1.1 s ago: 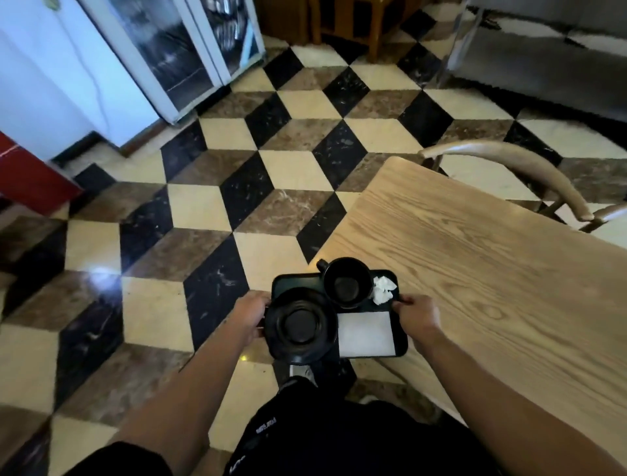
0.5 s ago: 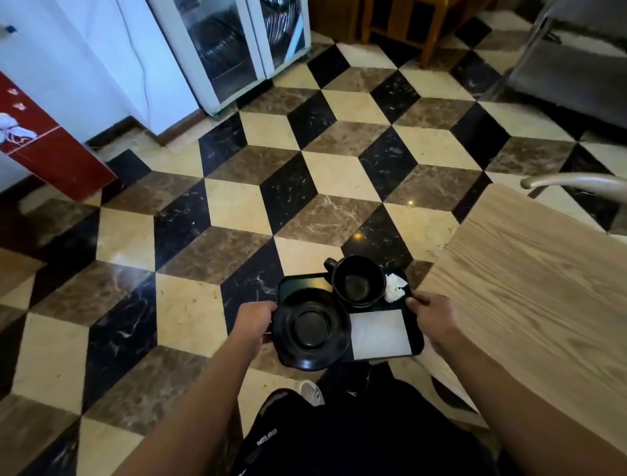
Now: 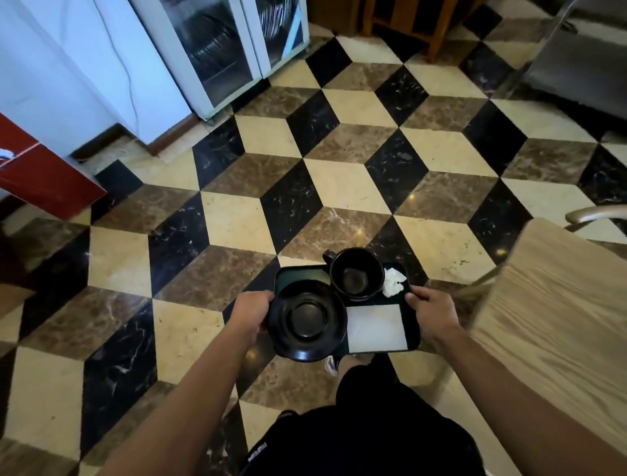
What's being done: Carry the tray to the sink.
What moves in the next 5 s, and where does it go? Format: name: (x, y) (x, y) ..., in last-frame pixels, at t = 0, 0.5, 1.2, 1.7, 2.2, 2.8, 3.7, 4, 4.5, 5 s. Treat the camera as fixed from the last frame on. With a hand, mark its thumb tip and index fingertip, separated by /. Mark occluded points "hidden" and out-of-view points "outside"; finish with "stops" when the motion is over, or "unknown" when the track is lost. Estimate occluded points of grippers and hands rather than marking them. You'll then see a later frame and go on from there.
dark green tray with black dishes and napkins: (344, 309) (387, 192) (464, 94) (530, 45) (588, 4) outside outside outside outside outside
left hand: (275, 295)/(279, 297) (333, 171)/(335, 173) (427, 65)/(429, 70) (491, 25)/(493, 28) outside outside outside outside outside outside
right hand: (409, 291)/(406, 284) (446, 193)/(438, 188) (516, 106)/(513, 101) (576, 56)/(574, 52) outside outside outside outside outside outside

